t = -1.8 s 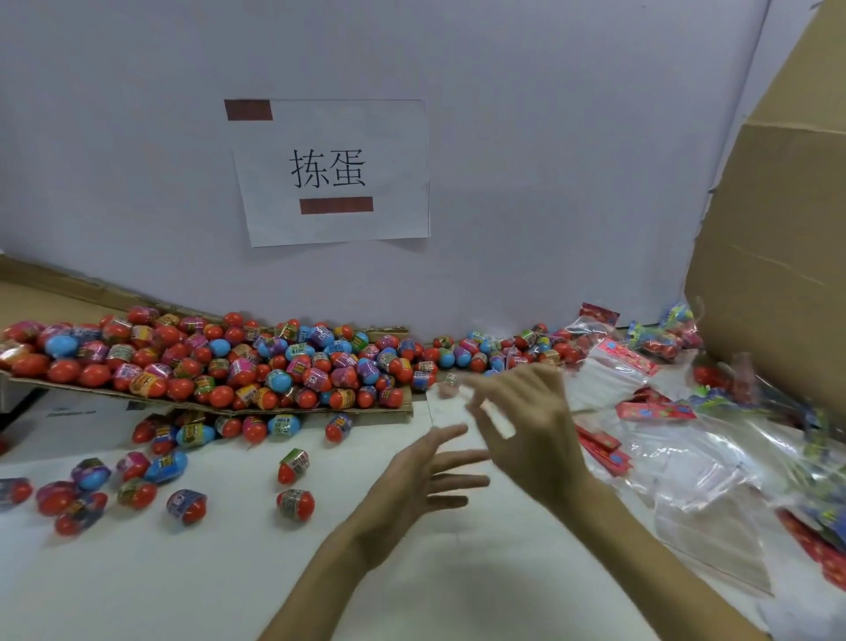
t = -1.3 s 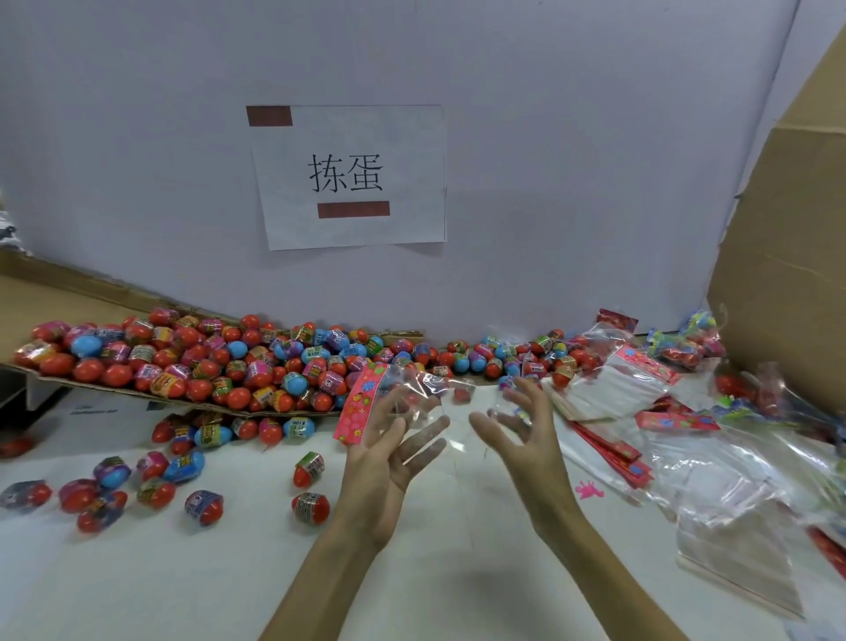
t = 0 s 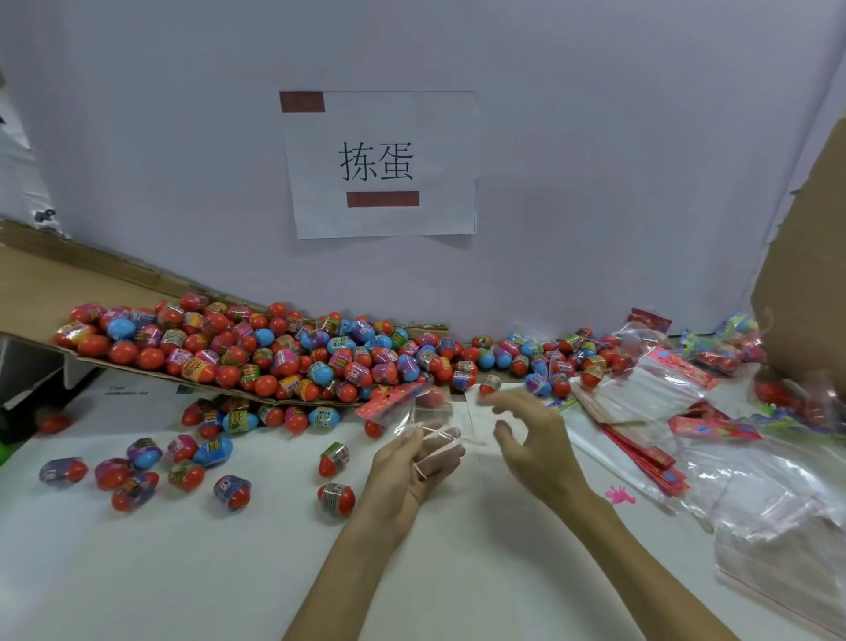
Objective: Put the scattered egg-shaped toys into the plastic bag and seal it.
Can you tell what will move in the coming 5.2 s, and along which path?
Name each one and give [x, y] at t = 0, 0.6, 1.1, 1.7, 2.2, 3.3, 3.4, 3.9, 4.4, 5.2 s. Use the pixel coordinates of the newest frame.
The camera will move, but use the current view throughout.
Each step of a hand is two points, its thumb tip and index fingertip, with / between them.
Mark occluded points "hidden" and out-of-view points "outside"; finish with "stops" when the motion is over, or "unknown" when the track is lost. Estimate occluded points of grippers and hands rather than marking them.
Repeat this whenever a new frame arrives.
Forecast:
clear plastic bag with red header: [416, 416] [408, 417] [393, 409] [393, 414] [408, 429] [417, 411] [418, 406] [395, 413] [382, 417] [411, 426]
red toy egg with green wrapper: [489, 386] [492, 382] [446, 446] [454, 442] [459, 436] [436, 465] [434, 465] [500, 421] [465, 440] [444, 445]
left hand: [419, 428]/[440, 429] [410, 429]/[431, 422] [429, 435]/[443, 427] [404, 425]/[426, 419] [452, 470]/[455, 431] [467, 499]/[476, 434] [464, 496]/[474, 433] [439, 454]/[439, 420] [419, 432]/[426, 412] [457, 459]/[456, 421]
right hand: [495, 425]/[476, 401] [494, 368]/[486, 369] [463, 446]/[447, 426] [459, 450]/[456, 424] [469, 447]/[471, 429] [457, 449]/[453, 436] [451, 454]/[445, 439] [504, 428]/[512, 415] [466, 447]/[469, 426] [464, 456]/[453, 440]

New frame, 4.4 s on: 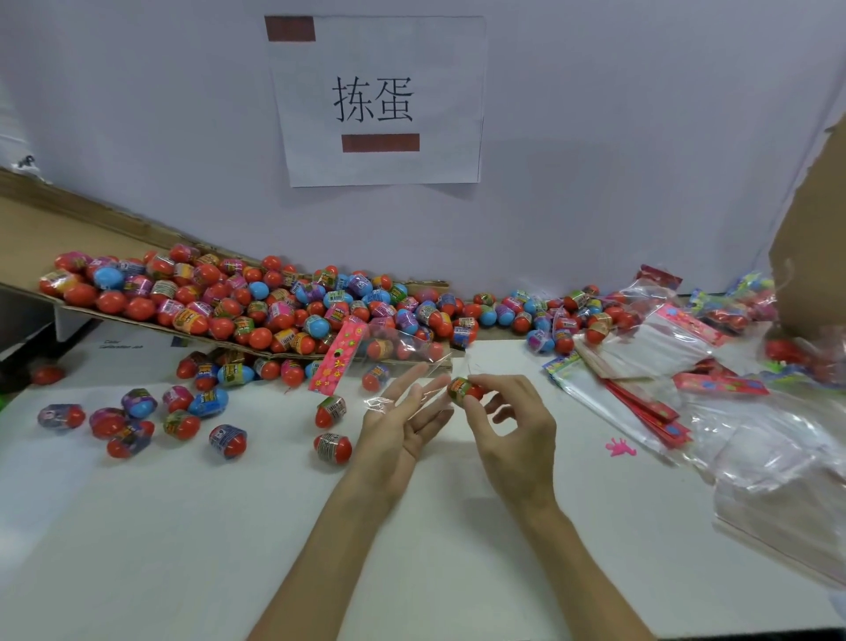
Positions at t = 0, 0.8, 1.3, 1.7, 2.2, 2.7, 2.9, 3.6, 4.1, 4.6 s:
clear plastic bag with red header: [379, 369] [409, 378] [396, 369] [299, 335] [239, 369] [293, 357] [354, 343] [393, 348] [401, 350] [406, 351]
red toy egg with green wrapper: [464, 391] [442, 396] [383, 375] [286, 345] [240, 375] [293, 367] [366, 353] [412, 360] [422, 366] [410, 367]
red toy egg with green wrapper: [330, 411] [330, 411] [330, 411] [328, 407] [324, 403] [404, 367] [469, 344] [451, 363] [458, 360] hidden
red toy egg with gray-green wrapper: [332, 449] [332, 449] [332, 449] [332, 449] [400, 401] [466, 353] [492, 334] [475, 342] [487, 338] [461, 344]
red toy egg with blue wrapper: [375, 378] [375, 378] hidden hidden hidden hidden [477, 372] [491, 365] [501, 361] [478, 368]
left hand: [418, 384]/[425, 366] [456, 410]/[455, 374] [406, 377]/[415, 359] [307, 348]/[328, 321] [266, 369]/[283, 347] [322, 364]/[332, 345] [390, 354]/[396, 337] [436, 360]/[447, 346] [448, 365]/[455, 353] [434, 360]/[448, 349]
right hand: [465, 399]/[469, 378] [463, 408]/[452, 391] [479, 411]/[459, 385] [324, 460]/[347, 364] [303, 420]/[316, 372] [384, 377]/[387, 371] [464, 327]/[464, 334] [447, 349]/[456, 338] [459, 343]/[475, 335] [440, 354]/[446, 332]

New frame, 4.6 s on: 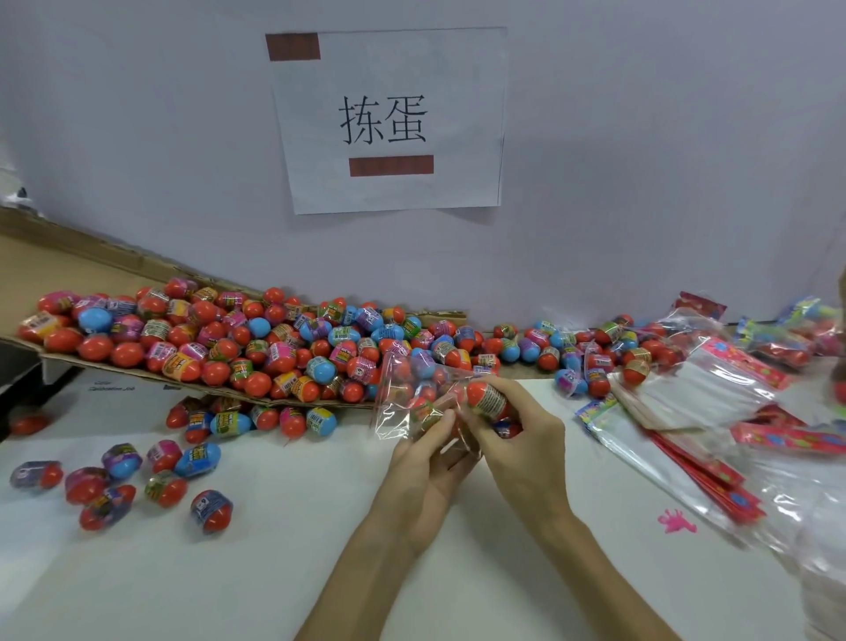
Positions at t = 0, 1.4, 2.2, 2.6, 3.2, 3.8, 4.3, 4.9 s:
clear plastic bag with red header: [420, 400] [411, 399] [398, 401] [402, 397] [425, 407] [423, 414] [427, 417] [430, 415]
red toy egg with green wrapper: [426, 420] [428, 417] [399, 412] [402, 409] [423, 410] [410, 413] [410, 416] [398, 418]
red toy egg with green wrapper: hidden [463, 438] [442, 428] [449, 427] [468, 436] [461, 439] [450, 437] hidden
red toy egg with gray-green wrapper: [485, 399] [485, 390] [442, 400] [440, 403] [451, 408] hidden hidden hidden
red toy egg with blue wrapper: [506, 427] hidden [488, 388] [481, 396] [483, 394] [457, 407] [454, 400] [459, 408]
left hand: [454, 413]/[468, 397] [464, 417]/[476, 399] [441, 411]/[456, 400] [444, 410]/[456, 396] [474, 422]/[485, 410] [445, 402]/[476, 400] [445, 403]/[473, 398] [456, 404]/[482, 400]
right hand: [460, 407]/[468, 382] [475, 400]/[493, 367] [490, 393]/[513, 369] [475, 400]/[487, 381] [481, 401]/[489, 416] [481, 406]/[465, 391] [465, 407]/[460, 377] [458, 416]/[459, 386]

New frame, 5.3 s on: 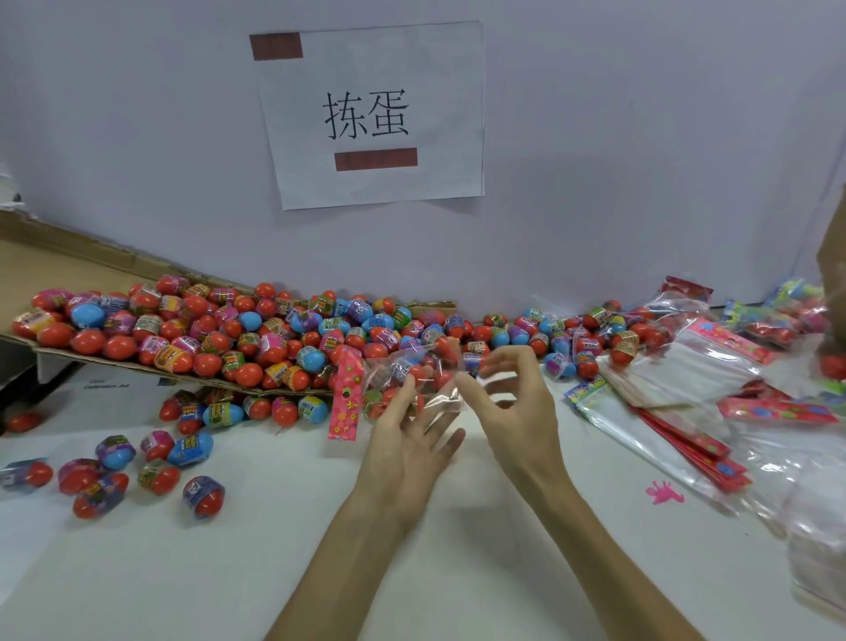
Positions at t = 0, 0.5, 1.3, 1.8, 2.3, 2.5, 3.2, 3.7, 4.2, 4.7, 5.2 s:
clear plastic bag with red header: [394, 389] [401, 376] [456, 410] [422, 387] [408, 375] [406, 373] [400, 387] [385, 400] [405, 408] [440, 431] [458, 401]
red toy egg with green wrapper: [378, 403] [381, 394] [476, 428] [443, 384] [426, 367] [426, 367] [420, 384] [407, 406] [422, 425] [462, 452] [479, 419]
red toy egg with green wrapper: hidden hidden [440, 429] [413, 400] [403, 395] [403, 394] [395, 412] [377, 424] [390, 433] [426, 453] [441, 414]
red toy egg with gray-green wrapper: hidden hidden [465, 396] [417, 368] [396, 359] [395, 359] [390, 376] [383, 385] [410, 397] [454, 421] [457, 411]
red toy egg with blue wrapper: hidden hidden [437, 385] [388, 369] [375, 375] [374, 376] [364, 387] [353, 397] [380, 398] [427, 411] [445, 377]
left hand: [413, 376]/[450, 377] [422, 374]/[463, 374] [440, 379]/[448, 368] [389, 365]/[397, 358] [351, 357]/[379, 344] [339, 358]/[379, 342] [324, 360]/[350, 352] [313, 360]/[345, 351] [338, 358]/[379, 353] [398, 358]/[428, 367] [465, 422]/[456, 386]
right hand: [458, 370]/[476, 362] [444, 391]/[440, 395] [492, 357]/[491, 364] [439, 436]/[447, 398] [414, 429]/[412, 453] [410, 428]/[407, 451] [396, 453]/[395, 471] [425, 437]/[415, 411] [430, 418]/[438, 408] [451, 394]/[450, 400] [460, 378]/[465, 369]

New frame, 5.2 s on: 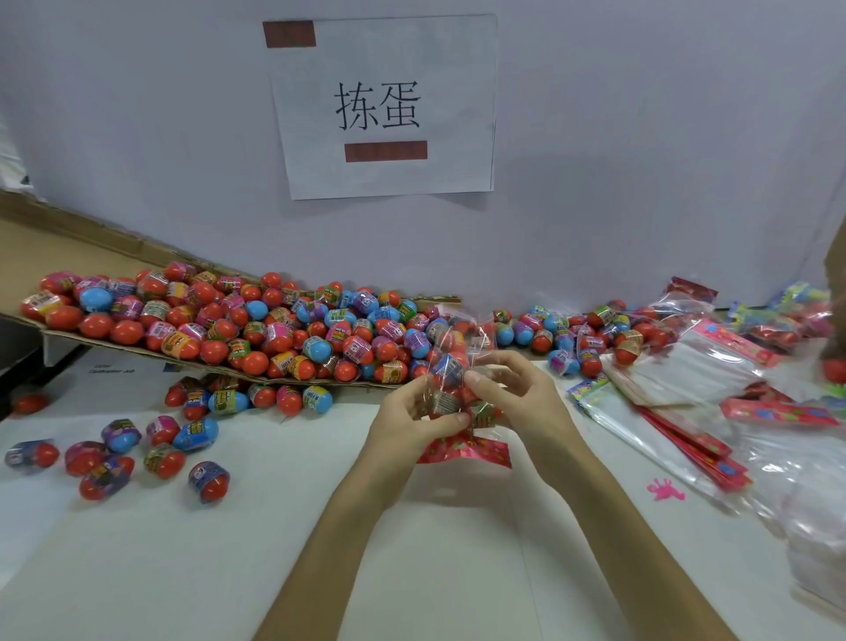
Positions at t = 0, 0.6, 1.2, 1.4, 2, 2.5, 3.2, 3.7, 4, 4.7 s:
clear plastic bag with red header: [463, 394] [456, 397] [439, 417] [440, 421] [443, 426] [464, 461] [467, 469] [465, 463] [462, 458] [422, 434]
red toy egg with green wrapper: [484, 412] [468, 418] [458, 437] [458, 442] [459, 446] [478, 470] [480, 474] [478, 474] [477, 472] [436, 447]
red toy egg with green wrapper: [446, 407] [436, 414] [421, 434] [422, 437] [425, 443] hidden hidden hidden [448, 469] [404, 453]
red toy egg with gray-green wrapper: [462, 404] [466, 393] [447, 412] [448, 416] [454, 417] [473, 442] [475, 446] [476, 444] [477, 442] [427, 419]
red toy egg with blue wrapper: [451, 370] [441, 369] [425, 401] [427, 402] [427, 406] hidden hidden [463, 432] [460, 430] [400, 416]
left hand: [470, 415]/[461, 380] [449, 366]/[457, 368] [420, 380]/[427, 370] [418, 370]/[431, 362] [408, 364]/[420, 359] [457, 387]/[472, 366] [462, 389]/[476, 370] [462, 389]/[477, 371] [456, 388]/[471, 379] [377, 375]/[387, 367]
right hand: [466, 372]/[470, 363] [478, 358]/[468, 356] [445, 385]/[448, 381] [448, 388]/[453, 388] [471, 371]/[483, 355] [460, 376]/[458, 360] [466, 376]/[460, 372] [469, 366]/[465, 370] [498, 348]/[491, 353] [552, 223]/[552, 224]

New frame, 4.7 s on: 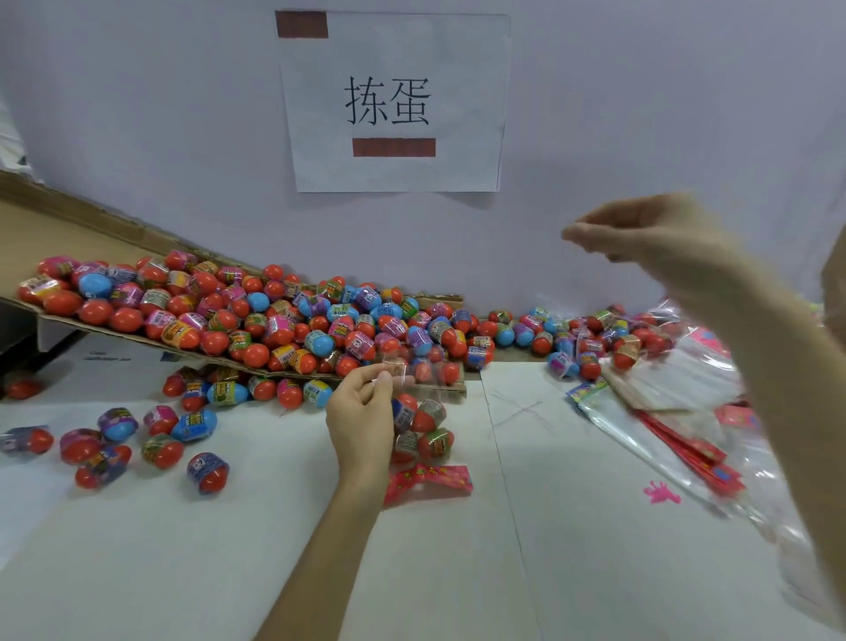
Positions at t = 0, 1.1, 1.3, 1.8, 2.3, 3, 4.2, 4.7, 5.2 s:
clear plastic bag with red header: [423, 431] [442, 424] [451, 426] [444, 425] [459, 424] [470, 421] [497, 439] [491, 429] [504, 413]
red toy egg with green wrapper: [436, 444] [459, 440] [467, 434] [459, 439] [477, 431] [490, 425] [514, 439] [508, 435] [525, 423]
red toy egg with green wrapper: [404, 449] [424, 441] [432, 439] [425, 438] [443, 433] [453, 431] [481, 445] [474, 433] [492, 417]
red toy egg with gray-green wrapper: [428, 416] [455, 412] [457, 409] [453, 411] [468, 404] [477, 397] [499, 411] [498, 404] [518, 395]
red toy egg with blue wrapper: [402, 412] [426, 409] [427, 407] [423, 403] [438, 401] [446, 398] hidden [472, 400] [485, 385]
left hand: [380, 371]/[390, 364] [408, 366]/[419, 358] [400, 365]/[410, 363] [402, 360]/[413, 353] [456, 373]/[463, 363] [460, 381]/[474, 366] [483, 409]/[499, 414] [470, 384]/[493, 357] [482, 408]/[476, 423]
right hand: [562, 225]/[562, 226] [469, 385]/[469, 391] [481, 385]/[478, 390] [475, 384]/[462, 377] [490, 373]/[475, 362] [485, 366]/[474, 358] [505, 395]/[514, 394] [503, 386]/[520, 395] [534, 378]/[547, 384]

